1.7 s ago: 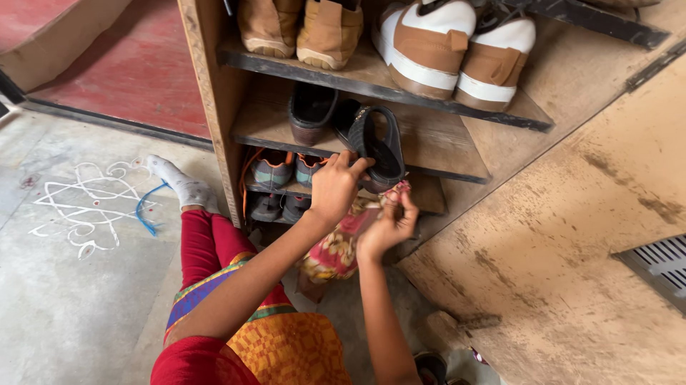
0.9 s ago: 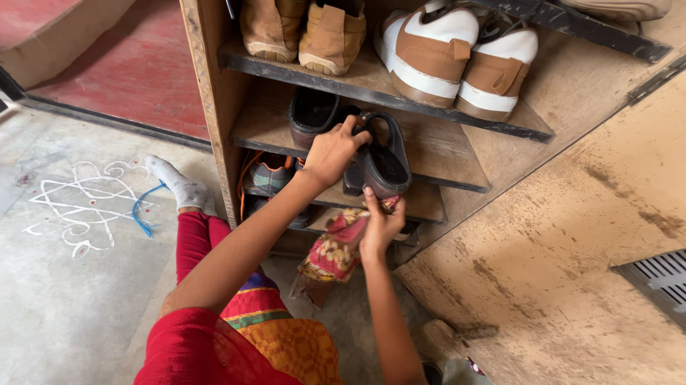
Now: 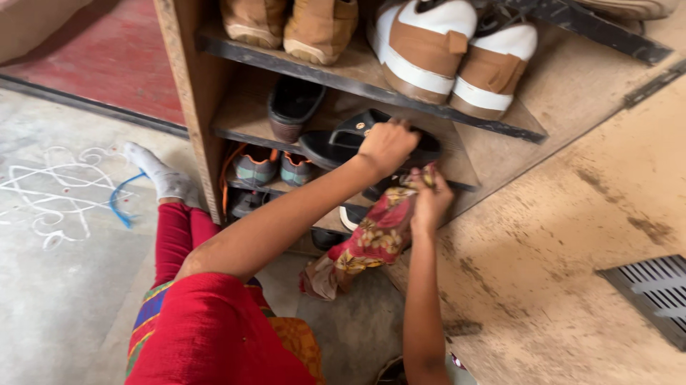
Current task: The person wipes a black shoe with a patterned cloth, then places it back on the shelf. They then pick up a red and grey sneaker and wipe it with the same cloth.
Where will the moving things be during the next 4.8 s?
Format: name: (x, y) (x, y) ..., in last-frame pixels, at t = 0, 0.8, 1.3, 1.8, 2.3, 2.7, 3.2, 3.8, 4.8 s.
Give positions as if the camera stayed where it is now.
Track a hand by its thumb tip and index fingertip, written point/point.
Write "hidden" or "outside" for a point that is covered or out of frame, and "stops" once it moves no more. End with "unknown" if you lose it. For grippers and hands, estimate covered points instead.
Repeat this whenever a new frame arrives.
black sandal: (359, 139) (386, 144) (387, 142) (390, 140) (377, 142) (379, 142) (368, 141) stops
red floral patterned cloth: (370, 235) (367, 227) (350, 233) (339, 229) (346, 229) (316, 233) (325, 231) (323, 230) (324, 239)
left hand: (405, 154)/(406, 144) (383, 139)/(387, 135) (384, 143)/(386, 135) (385, 144)/(386, 135) (374, 147)/(364, 108) (371, 146)/(360, 115) (345, 134)/(348, 117) (335, 135)/(336, 123) (355, 131)/(362, 123)
right hand: (421, 172)/(427, 164) (424, 163)/(433, 156) (406, 177)/(411, 171) (381, 170)/(386, 163) (402, 170)/(408, 164) (355, 181)/(361, 174) (368, 172)/(373, 165) (364, 172)/(369, 163) (371, 180)/(376, 165)

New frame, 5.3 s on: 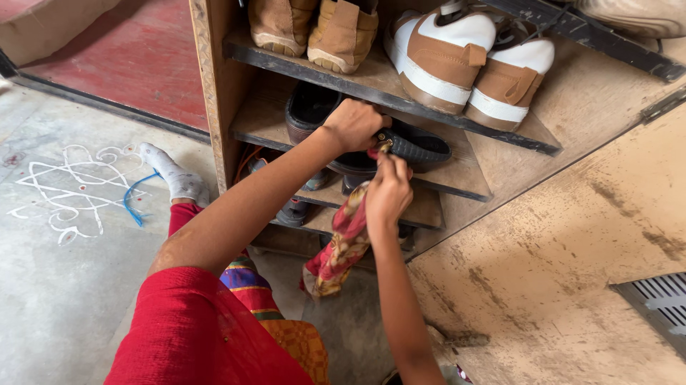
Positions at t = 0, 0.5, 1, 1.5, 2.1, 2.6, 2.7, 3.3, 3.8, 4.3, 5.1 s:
red floral patterned cloth: (343, 237) (324, 232) (337, 234) (331, 235) (337, 236) (326, 239) (321, 239) (322, 241) (346, 236) (340, 225) (364, 226)
right hand: (382, 167)/(379, 155) (343, 163)/(342, 156) (355, 154)/(355, 156) (369, 160)/(366, 148) (364, 154)/(366, 153) (344, 166)/(341, 165) (336, 159)/(339, 165) (323, 183)/(315, 174) (383, 181)/(377, 178) (365, 182)/(353, 174) (428, 166)/(425, 161)

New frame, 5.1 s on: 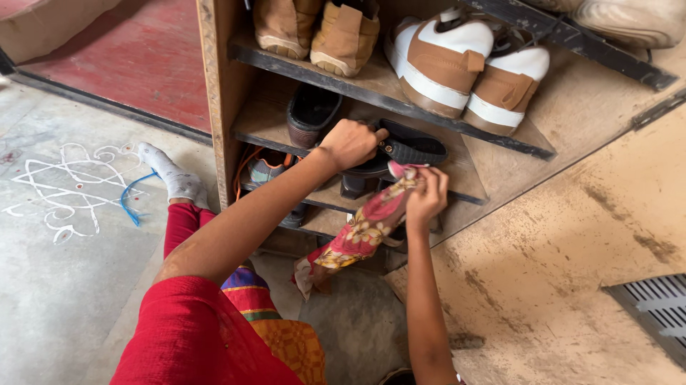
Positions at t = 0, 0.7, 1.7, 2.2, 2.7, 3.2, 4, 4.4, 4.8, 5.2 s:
black sandal: (390, 149) (390, 151) (416, 160) (399, 168) (396, 174) (350, 191) (259, 155) (264, 133) (257, 125) (261, 118)
red floral patterned cloth: (362, 230) (383, 220) (367, 243) (361, 265) (367, 274) (319, 300) (261, 274) (266, 255) (300, 225) (291, 212)
left hand: (372, 145)/(383, 131) (371, 142)/(382, 130) (382, 157)/(382, 139) (395, 167)/(379, 172) (385, 180)/(374, 162) (333, 217)/(319, 188) (265, 217)/(240, 180) (276, 197)/(251, 144) (274, 169)/(253, 145) (274, 166)/(254, 143)
right hand: (426, 172)/(423, 167) (444, 164)/(444, 155) (403, 189)/(411, 188) (399, 240)/(402, 238) (408, 226)/(385, 223) (361, 260)/(338, 251) (273, 189)/(252, 195) (286, 169)/(259, 177) (302, 147)/(354, 136) (298, 130)/(339, 130)

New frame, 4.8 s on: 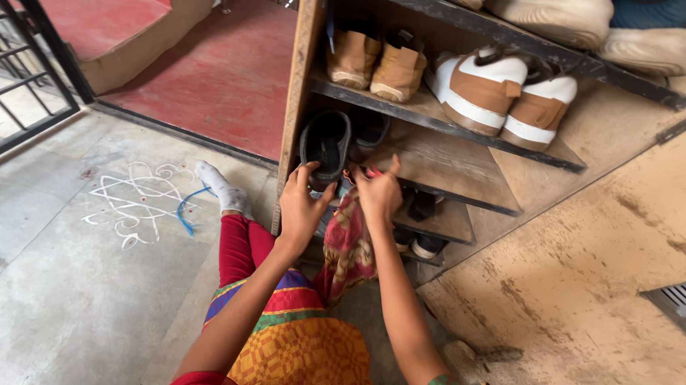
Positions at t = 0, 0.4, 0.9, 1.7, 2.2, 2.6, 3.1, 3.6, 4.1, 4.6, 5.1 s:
black sandal: (325, 145) (329, 130) (340, 116) (347, 116) (362, 132) (413, 153) stops
black sandal: (369, 132) (368, 130) (378, 131) (384, 129) (429, 156) stops
red floral patterned cloth: (347, 237) (336, 226) (345, 226) (347, 229) (358, 231) (422, 318) outside outside outside (429, 384) outside
red and grey sneaker: hidden hidden hidden hidden hidden hidden (467, 373) outside (458, 384) (492, 322) (439, 270)
left hand: (333, 184)/(316, 162) (330, 182)/(314, 161) (339, 163)/(323, 142) (341, 146)/(327, 127) (341, 160)/(327, 125) (345, 275)/(338, 259) (456, 357)/(449, 332) outside/(421, 377) outside (441, 350)/(437, 324) (412, 311)/(404, 293)
right hand: (353, 166)/(399, 157) (346, 151)/(382, 152) (355, 159)/(384, 168) (354, 152)/(383, 161) (360, 168)/(391, 165) (465, 321)/(466, 305) outside outside outside (465, 371)/(469, 370) outside

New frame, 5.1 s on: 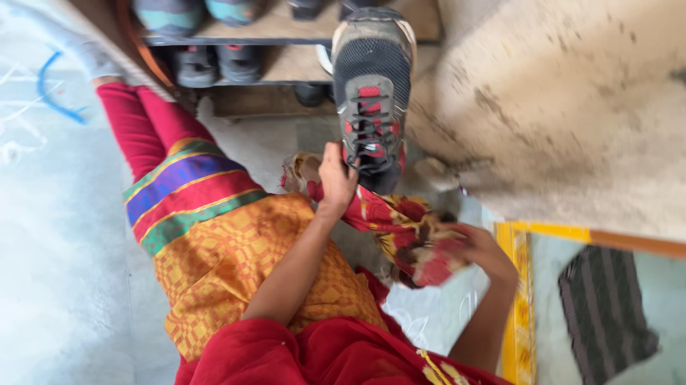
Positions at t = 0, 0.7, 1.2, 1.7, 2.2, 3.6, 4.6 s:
red floral patterned cloth: (394, 225) (411, 201) (365, 221) (368, 170) (352, 166) (342, 132) (376, 62)
red and grey sneaker: (372, 102) (336, 49) (344, 13) (344, 11) (352, 7) outside outside
left hand: (356, 158)/(343, 140) (312, 111)/(299, 89) (292, 66)/(280, 40) (311, 66)/(293, 43) (314, 80)/(293, 56) (334, 93)/(275, 56) (306, 58)/(258, 20)
right hand: (454, 255)/(447, 230) (463, 177)/(471, 152) (386, 216)/(383, 207) (380, 140)/(384, 120) (366, 63)/(368, 60) (350, 56)/(348, 52) outside

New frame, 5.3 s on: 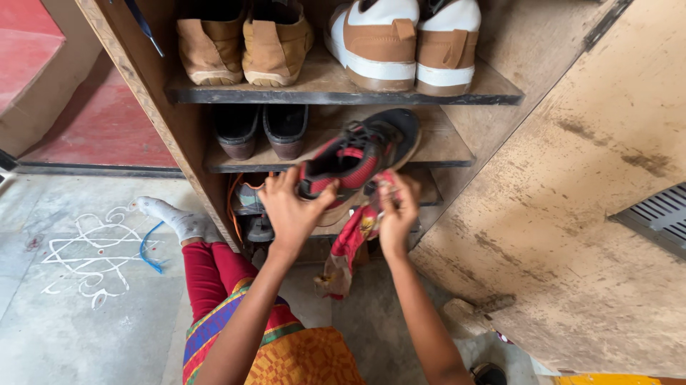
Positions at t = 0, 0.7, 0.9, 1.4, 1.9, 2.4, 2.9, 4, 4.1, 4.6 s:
red floral patterned cloth: (349, 241) (344, 247) (351, 246) (353, 237) (358, 232) (342, 246) (343, 251) (327, 250) (330, 251) (323, 254)
red and grey sneaker: (359, 153) (364, 151) (369, 149) (370, 142) (367, 144) (371, 147) (364, 147) (373, 150) (372, 148) (367, 149)
left hand: (336, 187)/(304, 172) (338, 160)/(309, 145) (341, 159)/(318, 127) (351, 149)/(345, 144) (353, 162)/(344, 149) (352, 157)/(344, 152) (348, 156)/(340, 150) (352, 155)/(341, 149) stops
right hand: (384, 185)/(390, 168) (365, 193)/(366, 177) (388, 184)/(391, 167) (381, 172)/(383, 153) (409, 160)/(418, 145) (364, 189)/(361, 170) (376, 159)/(376, 140) (346, 192)/(345, 176) (361, 184)/(362, 167) (341, 195)/(338, 178)

